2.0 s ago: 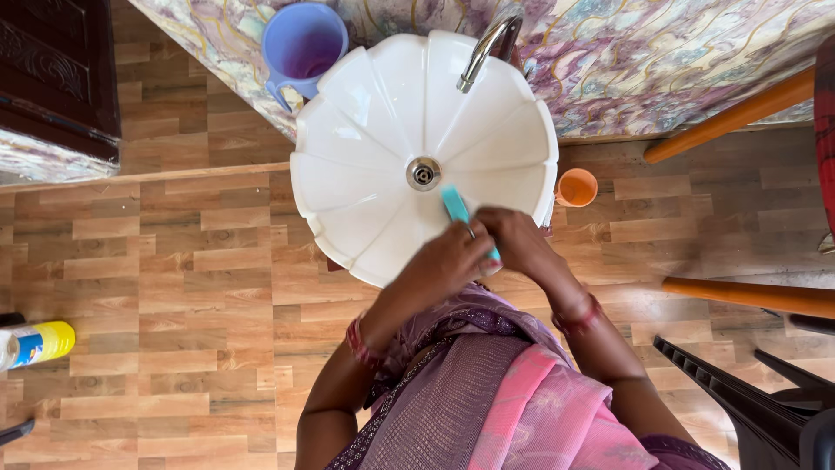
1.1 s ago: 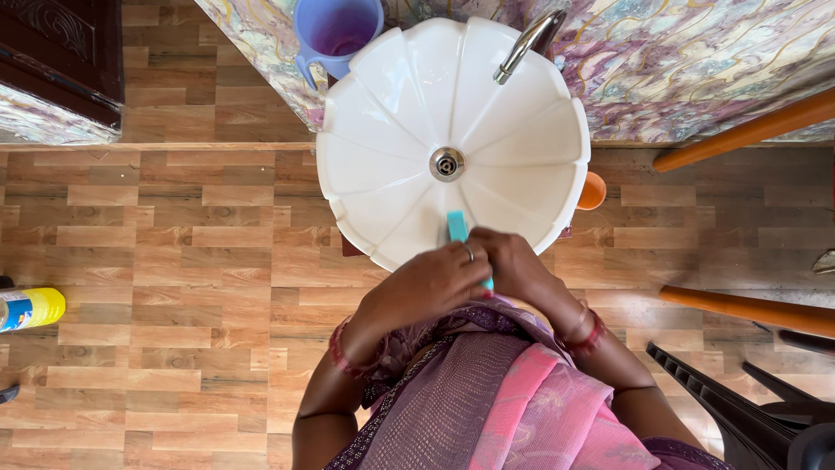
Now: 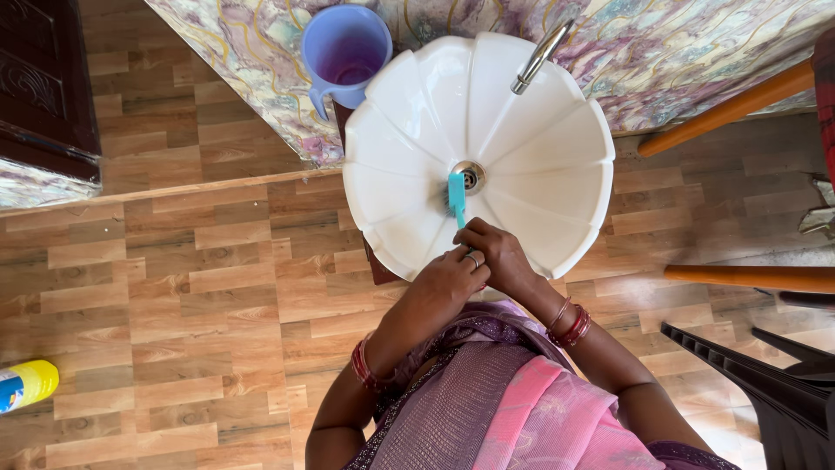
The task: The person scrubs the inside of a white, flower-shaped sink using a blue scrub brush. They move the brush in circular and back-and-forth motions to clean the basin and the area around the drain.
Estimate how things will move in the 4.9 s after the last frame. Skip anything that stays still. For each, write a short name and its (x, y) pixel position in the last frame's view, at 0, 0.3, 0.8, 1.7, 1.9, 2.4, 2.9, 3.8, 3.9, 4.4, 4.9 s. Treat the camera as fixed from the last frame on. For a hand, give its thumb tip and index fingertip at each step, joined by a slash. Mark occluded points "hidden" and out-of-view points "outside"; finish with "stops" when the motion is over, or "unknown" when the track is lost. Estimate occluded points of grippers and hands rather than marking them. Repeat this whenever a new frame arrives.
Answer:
turquoise scrub brush: (462, 223) (432, 227) (436, 204) (429, 148) (468, 193) (469, 186) (475, 182) (495, 155) (491, 191) (510, 192) (543, 208)
left hand: (486, 285)/(481, 276) (473, 298)/(477, 284) (452, 281)/(458, 270) (438, 230)/(442, 219) (462, 265)/(460, 253) (471, 258)/(467, 241) (480, 253)/(474, 243) (493, 219)/(490, 207) (496, 257)/(489, 243) (519, 251)/(517, 239) (571, 256)/(565, 243)
right hand: (464, 258)/(457, 241) (442, 261)/(440, 247) (433, 239)/(435, 229) (434, 193)/(428, 181) (458, 231)/(458, 226) (462, 223)/(463, 217) (476, 222)/(467, 202) (488, 196)/(481, 178) (488, 221)/(482, 207) (507, 227)/(500, 210) (547, 238)/(537, 215)

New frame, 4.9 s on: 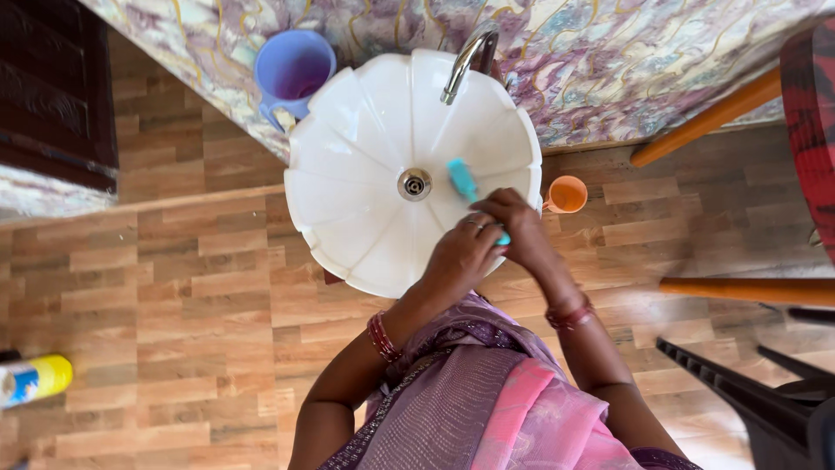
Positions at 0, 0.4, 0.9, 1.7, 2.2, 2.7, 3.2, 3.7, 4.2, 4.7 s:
turquoise scrub brush: (478, 202) (454, 196) (452, 209) (469, 237) (454, 242) (448, 243) (441, 235) (431, 233) (402, 216) (421, 207)
left hand: (502, 250)/(496, 236) (508, 217)/(499, 200) (505, 227)/(492, 212) (510, 269)/(493, 257) (493, 280)/(478, 263) (486, 295)/(476, 280) (477, 283)/(479, 272) (472, 299)/(461, 279) (426, 286)/(435, 263) (433, 274)/(431, 267)
right hand: (483, 233)/(473, 209) (485, 210)/(478, 189) (482, 222)/(477, 204) (481, 257)/(480, 231) (466, 263)/(467, 238) (460, 272)/(459, 251) (458, 263)/(456, 250) (439, 258)/(440, 247) (411, 244)/(414, 235) (426, 247)/(422, 231)

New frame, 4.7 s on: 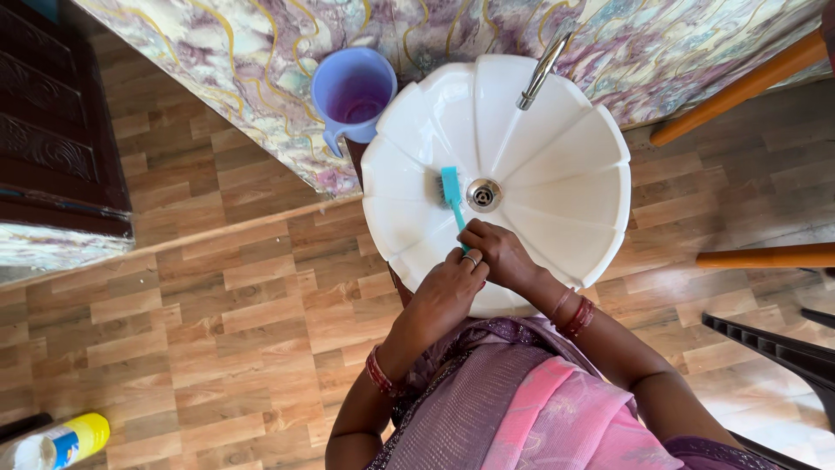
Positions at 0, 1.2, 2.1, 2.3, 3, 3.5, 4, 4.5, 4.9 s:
turquoise scrub brush: (459, 217) (439, 153) (469, 189) (480, 148) (501, 211) (532, 223) (532, 222) (519, 234) (517, 235)
left hand: (482, 283)/(479, 276) (450, 232)/(445, 209) (481, 252)/(473, 236) (480, 210)/(477, 195) (524, 268)/(520, 247) (558, 284)/(552, 265) (572, 265)/(564, 252) (563, 256)/(554, 246) (552, 259)/(546, 248)
right hand: (468, 255)/(462, 241) (438, 199)/(440, 193) (469, 221)/(464, 214) (475, 190)/(473, 183) (509, 240)/(502, 221) (539, 256)/(526, 235) (552, 256)/(535, 233) (539, 259)/(526, 236) (531, 257)/(523, 237)

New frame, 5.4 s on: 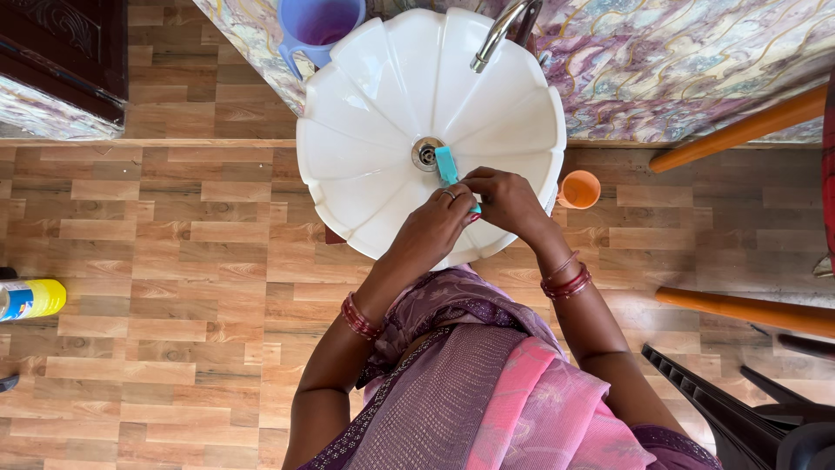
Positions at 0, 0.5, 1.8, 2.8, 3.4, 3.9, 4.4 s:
turquoise scrub brush: (455, 184) (442, 192) (430, 189) (442, 180) (436, 173) (449, 164) (449, 157)
left hand: (476, 213)/(471, 205) (465, 213)/(458, 201) (460, 236)/(447, 218) (447, 243)/(443, 231) (439, 233)/(436, 219) (431, 217)/(429, 202) (437, 219)/(433, 204)
right hand: (471, 202)/(462, 190) (455, 211)/(455, 195) (441, 219)/(439, 198) (437, 216)/(430, 198) (432, 204)/(427, 190) (431, 188)/(430, 180) (433, 184)/(435, 178)

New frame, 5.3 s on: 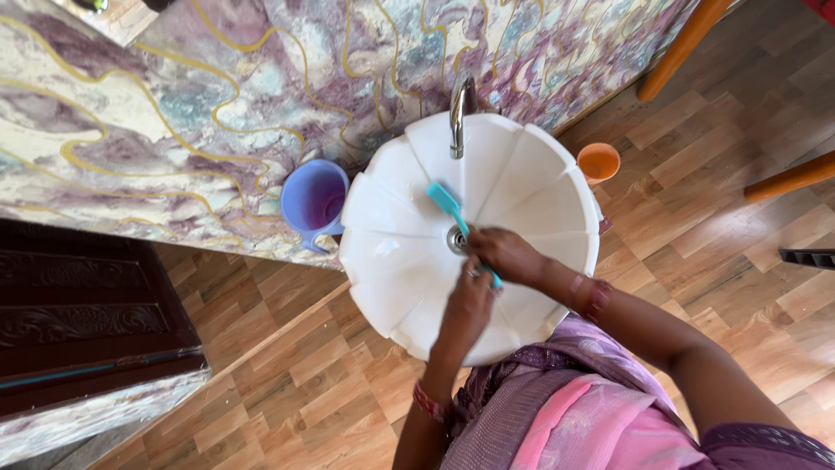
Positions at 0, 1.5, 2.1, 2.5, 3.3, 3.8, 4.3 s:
turquoise scrub brush: (465, 231) (547, 228) (549, 228) (538, 238) (604, 283) (605, 292) (601, 282)
left hand: (500, 285)/(490, 279) (612, 255)/(590, 241) (613, 244)/(596, 229) (594, 238)/(582, 230) (681, 311)/(661, 301) (674, 332)/(655, 322) (681, 323)/(652, 315)
right hand: (480, 262)/(470, 256) (570, 246)/(555, 238) (578, 241)/(556, 231) (566, 239)/(548, 236) (638, 286)/(608, 281) (631, 298)/(605, 294) (631, 286)/(604, 282)

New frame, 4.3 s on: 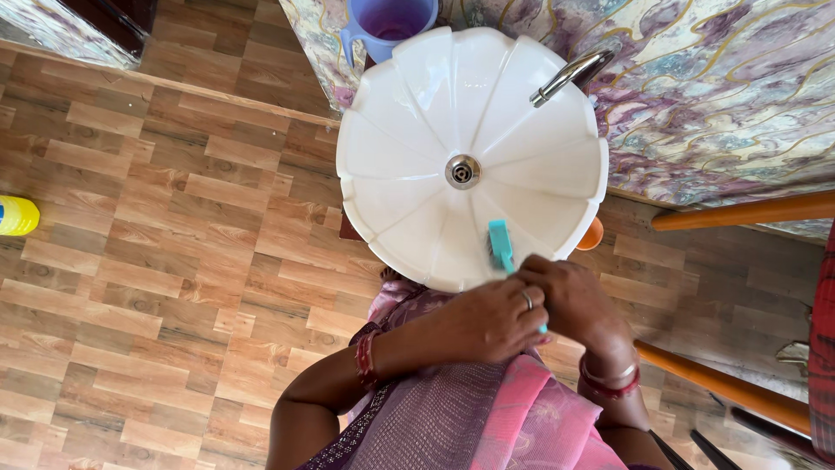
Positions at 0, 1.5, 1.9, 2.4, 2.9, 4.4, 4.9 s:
turquoise scrub brush: (513, 274) (454, 249) (422, 249) (420, 230) (424, 202) (437, 143) (454, 121)
left hand: (537, 346)/(524, 324) (502, 300)/(501, 283) (494, 308)/(497, 297) (484, 294)/(493, 280) (462, 274)/(469, 259) (432, 219)/(445, 204) (427, 195)/(439, 184)
right hand: (527, 299)/(513, 279) (479, 285)/(467, 257) (463, 279)/(450, 261) (446, 257)/(445, 244) (439, 230)/(441, 219) (430, 179)/(432, 169) (440, 165)/(439, 150)

